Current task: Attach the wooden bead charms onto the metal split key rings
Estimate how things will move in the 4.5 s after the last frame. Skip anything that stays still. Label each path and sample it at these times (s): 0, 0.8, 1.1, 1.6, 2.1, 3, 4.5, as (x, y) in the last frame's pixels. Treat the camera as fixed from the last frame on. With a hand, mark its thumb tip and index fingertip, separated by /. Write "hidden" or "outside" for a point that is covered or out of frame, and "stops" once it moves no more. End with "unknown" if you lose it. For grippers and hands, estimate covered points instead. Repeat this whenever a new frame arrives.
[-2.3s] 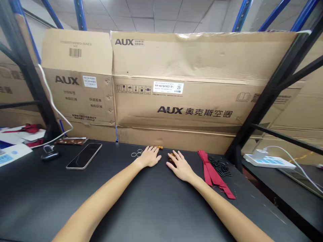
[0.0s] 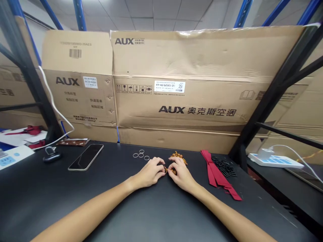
metal split key ring: (165, 171) (164, 170) (163, 170) (164, 173) (156, 163) hidden (139, 156)
wooden bead charm: (172, 171) (172, 172) (172, 173) (171, 169) (170, 163) (174, 158) hidden
left hand: (165, 173)/(165, 175) (165, 174)/(164, 176) (165, 173)/(165, 176) (164, 172)/(163, 174) (158, 166)/(154, 167) (146, 157)/(149, 153) unknown
right hand: (169, 169)/(169, 172) (168, 171)/(168, 173) (168, 172)/(167, 174) (169, 168)/(169, 170) (171, 167)/(171, 167) (172, 162)/(172, 154) (163, 182)/(162, 163)

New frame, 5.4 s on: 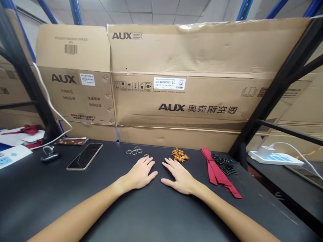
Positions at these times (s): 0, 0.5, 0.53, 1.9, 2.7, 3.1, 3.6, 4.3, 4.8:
metal split key ring: (146, 157) (151, 158) (151, 158) (158, 170) (157, 169) (159, 168) (160, 168) (160, 169) (161, 170)
wooden bead charm: hidden (176, 158) (176, 158) (167, 169) (167, 169) (166, 170) stops
left hand: (158, 173)/(156, 163) (158, 174)/(158, 166) (158, 174)/(158, 166) (158, 171)/(155, 174) (157, 170)/(156, 172) (159, 171)/(160, 175) stops
right hand: (163, 181)/(162, 163) (177, 162)/(176, 158) (177, 163)/(175, 159) (169, 170)/(165, 168) (168, 170)/(165, 168) (167, 171)/(164, 171) (166, 173)/(164, 172) (163, 174)/(162, 172) (166, 172)/(163, 171)

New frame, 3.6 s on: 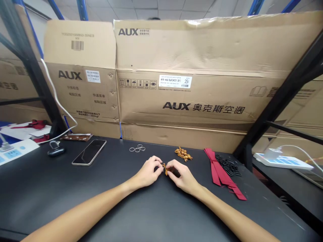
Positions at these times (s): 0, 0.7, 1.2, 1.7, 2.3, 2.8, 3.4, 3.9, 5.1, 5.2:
left hand: (163, 168)/(163, 173) (163, 167)/(164, 172) (164, 168)/(164, 173) (165, 175)/(160, 176) (164, 172)/(162, 174) stops

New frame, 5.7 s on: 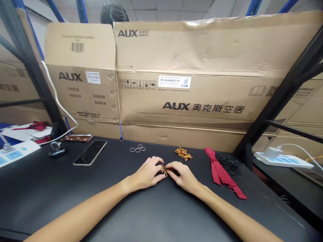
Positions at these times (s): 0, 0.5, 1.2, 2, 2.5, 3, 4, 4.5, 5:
metal split key ring: (163, 171) (162, 169) (165, 146) stops
wooden bead charm: (167, 171) (168, 165) (171, 146) stops
metal split key ring: (143, 149) (143, 149) (143, 149) (143, 149) (143, 149) (144, 149) (158, 165) stops
wooden bead charm: hidden hidden hidden hidden hidden (181, 155) (175, 163) (174, 168) (173, 170)
left hand: (165, 175)/(164, 175) (162, 171)/(162, 171) (161, 172)/(161, 162) (162, 172)/(162, 163) (159, 167)/(159, 160) (154, 159)/(148, 152) (157, 164)/(157, 167) (158, 166)/(156, 168) (159, 165)/(160, 167)
right hand: (169, 171)/(166, 169) (172, 165)/(171, 163) (168, 172)/(165, 163) (168, 172)/(165, 163) (168, 172)/(165, 163) (178, 161)/(179, 156) (175, 164)/(172, 165) (176, 168)/(170, 167) (171, 169)/(171, 171)

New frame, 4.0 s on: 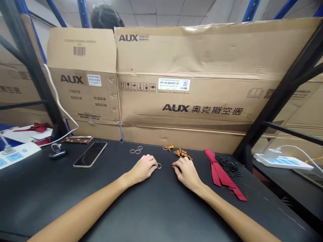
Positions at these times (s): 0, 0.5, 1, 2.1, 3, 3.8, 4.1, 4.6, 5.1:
metal split key ring: (158, 166) (158, 167) (160, 167) (165, 171) hidden hidden (165, 173) (164, 171) (163, 170)
wooden bead charm: (175, 165) (174, 170) (173, 172) (171, 173) stops
left hand: (157, 165)/(157, 168) (158, 167)/(156, 169) (159, 167)/(160, 169) (163, 172)/(165, 175) (165, 176)/(164, 178) stops
right hand: (176, 166)/(172, 167) (176, 169)/(170, 168) (171, 171)/(171, 173) (169, 171)/(169, 175) (170, 170)/(170, 175) (170, 170)/(170, 174) (169, 172)/(169, 175) (169, 170)/(169, 174) (170, 169)/(170, 173)

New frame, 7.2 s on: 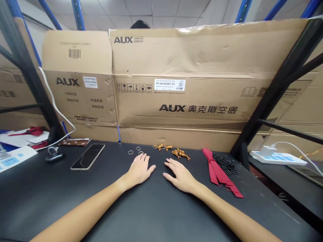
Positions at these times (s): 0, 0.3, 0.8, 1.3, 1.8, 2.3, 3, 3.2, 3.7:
metal split key ring: (141, 153) (154, 159) (156, 161) (158, 163) (158, 165) (156, 167) (162, 170) stops
wooden bead charm: (178, 154) (177, 153) (170, 158) (169, 159) (171, 163) (170, 166) (168, 176) stops
left hand: (154, 166)/(150, 158) (158, 172)/(160, 168) (159, 172)/(161, 170) (158, 170)/(161, 166) (158, 170)/(160, 169) (157, 168)/(156, 171) (160, 169)/(161, 173) stops
right hand: (165, 175)/(164, 164) (173, 164)/(173, 157) (174, 162)/(174, 160) (172, 165)/(170, 162) (173, 166)/(170, 164) (170, 165)/(170, 168) (166, 171)/(166, 174) stops

